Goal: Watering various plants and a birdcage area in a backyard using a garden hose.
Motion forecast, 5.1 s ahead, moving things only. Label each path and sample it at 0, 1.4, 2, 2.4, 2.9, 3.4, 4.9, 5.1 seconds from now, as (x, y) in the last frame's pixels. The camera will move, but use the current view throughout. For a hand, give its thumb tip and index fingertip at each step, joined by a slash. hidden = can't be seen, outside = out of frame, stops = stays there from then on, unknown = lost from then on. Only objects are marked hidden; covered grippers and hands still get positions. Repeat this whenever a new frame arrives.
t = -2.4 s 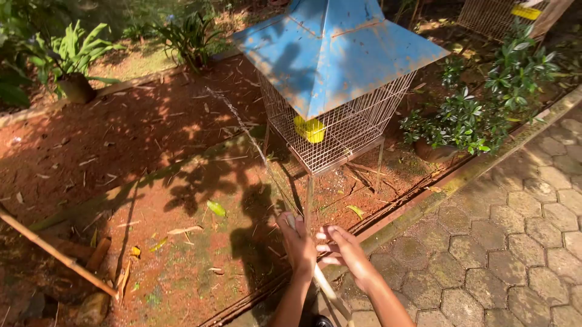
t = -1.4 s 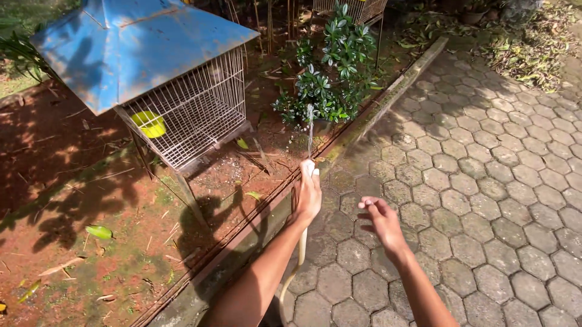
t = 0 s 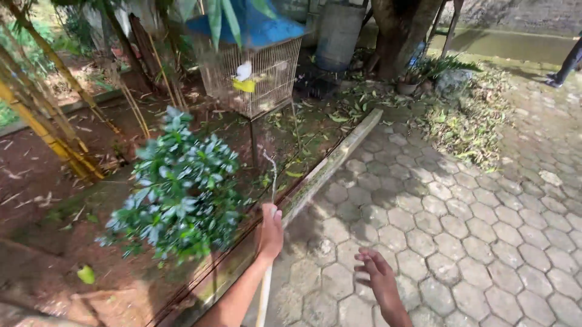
beige garden hose: (266, 286) (415, 110) (429, 97) (431, 78) (451, 67) (471, 48) (445, 50) (444, 50)
left hand: (277, 212)/(275, 215) (429, 73)/(425, 74) (437, 68)/(434, 68) (441, 56)/(438, 57) (459, 51)/(457, 52) (476, 48)/(474, 51) (448, 50)/(447, 51) (446, 50)/(446, 52)
right hand: (364, 257)/(358, 251) (448, 97)/(443, 96) (453, 86)/(448, 86) (447, 71)/(444, 71) (459, 69)/(455, 71) (471, 67)/(467, 70) (454, 56)/(450, 59) (449, 57)/(445, 60)

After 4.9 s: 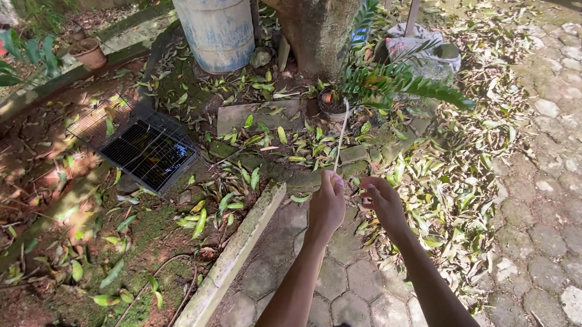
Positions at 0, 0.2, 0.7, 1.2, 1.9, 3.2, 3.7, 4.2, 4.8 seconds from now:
beige garden hose: (333, 177) (327, 183) (303, 272) (312, 266) (323, 183) (320, 183) (317, 187) (327, 188) (319, 186)
left hand: (342, 182)/(342, 182) (333, 186)/(335, 187) (331, 196)/(331, 197) (330, 194)/(331, 193) (331, 188)/(333, 188) (325, 191)/(327, 191) (324, 191)/(325, 191) (333, 193)/(335, 195) (327, 190)/(328, 191)
right hand: (368, 184)/(361, 180) (353, 186)/(346, 184) (343, 199)/(337, 200) (349, 191)/(343, 192) (352, 189)/(345, 190) (345, 190)/(338, 191) (339, 190)/(333, 191) (357, 174)/(356, 170) (358, 178)/(354, 176)

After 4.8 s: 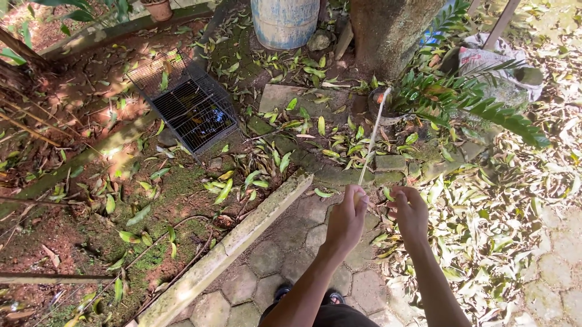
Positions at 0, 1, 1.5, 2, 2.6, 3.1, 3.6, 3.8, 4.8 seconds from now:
beige garden hose: (357, 191) (348, 231) (342, 240) (342, 248) (337, 250) (337, 249) (331, 251) (330, 252) (321, 246)
left hand: (365, 198)/(364, 198) (383, 143)/(382, 145) (374, 147)/(373, 150) (379, 164)/(378, 166) (366, 167)/(366, 168) (364, 168)/(363, 170) (352, 165)/(354, 168) (351, 166)/(354, 168) (346, 159)/(347, 162)
right hand: (399, 193)/(394, 189) (411, 180)/(403, 176) (399, 180)/(391, 177) (394, 181)/(386, 179) (395, 178)/(386, 178) (394, 178)/(386, 176) (390, 180)/(381, 178) (390, 178)/(381, 176) (381, 175)/(372, 172)

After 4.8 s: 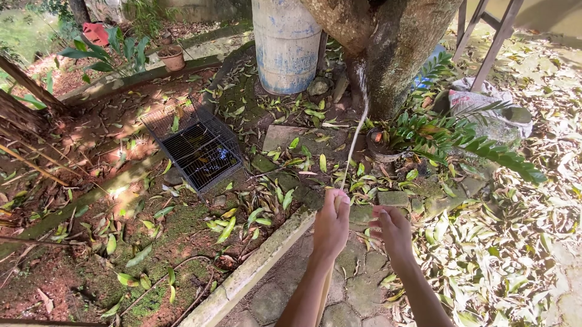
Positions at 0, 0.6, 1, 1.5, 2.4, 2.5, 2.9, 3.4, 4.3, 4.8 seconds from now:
beige garden hose: (326, 289) (328, 292) (333, 291) (343, 289) (374, 198) (365, 196) (312, 215) (210, 314) (49, 254) (54, 237)
left hand: (347, 198)/(348, 201) (352, 208)/(349, 207) (350, 203)/(348, 206) (358, 203)/(359, 204) (385, 203)/(382, 204) (377, 202)/(373, 202) (323, 210)/(321, 208) (170, 252)/(175, 254) (58, 249)/(65, 249) (62, 233)/(67, 235)
right hand: (382, 214)/(373, 211) (382, 216)/(374, 214) (383, 215)/(374, 213) (389, 206)/(380, 206) (401, 201)/(391, 201) (392, 196)/(383, 197) (336, 191)/(329, 192) (234, 214)/(232, 216) (78, 247)/(80, 263) (74, 224)/(70, 246)

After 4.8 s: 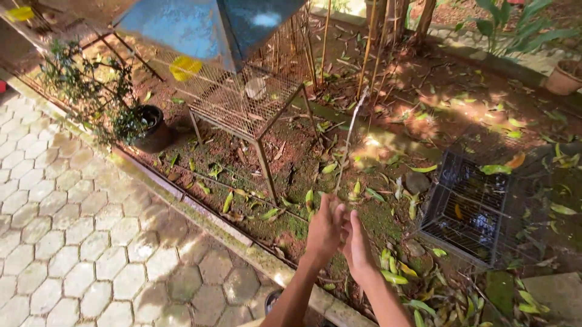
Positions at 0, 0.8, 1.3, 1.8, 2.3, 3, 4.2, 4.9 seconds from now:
beige garden hose: (335, 200) (302, 195) (273, 248) (272, 251) (272, 252) (274, 257) (284, 266) (291, 197)
left hand: (341, 205)/(340, 207) (305, 202)/(310, 203) (301, 183)/(307, 182) (298, 185)/(305, 185) (298, 188)/(304, 188) (302, 198)/(306, 194) (300, 202)/(301, 194) (301, 203)/(303, 200)
right hand: (354, 213)/(332, 213) (308, 186)/(293, 185) (303, 170)/(289, 172) (301, 170)/(289, 174) (298, 172)/(287, 176) (299, 178)/(289, 183) (300, 183)/(291, 193) (292, 188)/(286, 197)

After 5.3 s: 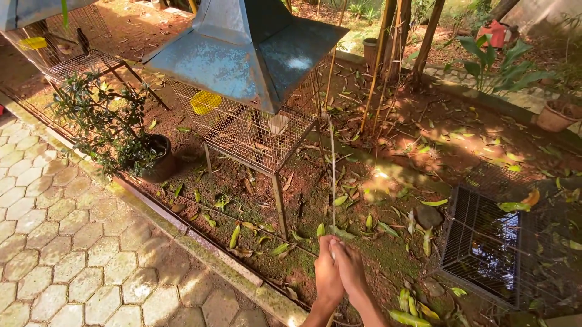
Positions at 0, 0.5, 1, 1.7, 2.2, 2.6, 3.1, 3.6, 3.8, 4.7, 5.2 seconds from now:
beige garden hose: (332, 241) (318, 247) (264, 310) (230, 304) (231, 301) (230, 302) (231, 302) (227, 300) (227, 299) (263, 313) (323, 308)
left hand: (339, 246)/(340, 243) (323, 252)/(326, 252) (250, 241)/(250, 243) (214, 223)/(213, 219) (216, 217)/(214, 212) (213, 215)/(212, 211) (213, 214)/(213, 212) (210, 213)/(209, 210) (211, 213)/(209, 210) (262, 230)/(258, 220) (342, 226)/(340, 216)
right hand: (335, 233)/(325, 243) (311, 238)/(305, 249) (240, 225)/(240, 238) (206, 217)/(210, 233) (207, 215)/(212, 232) (204, 214)/(210, 233) (204, 215)/(212, 234) (201, 215)/(211, 234) (201, 214)/(210, 232) (252, 227)/(255, 241) (335, 220)/(330, 232)

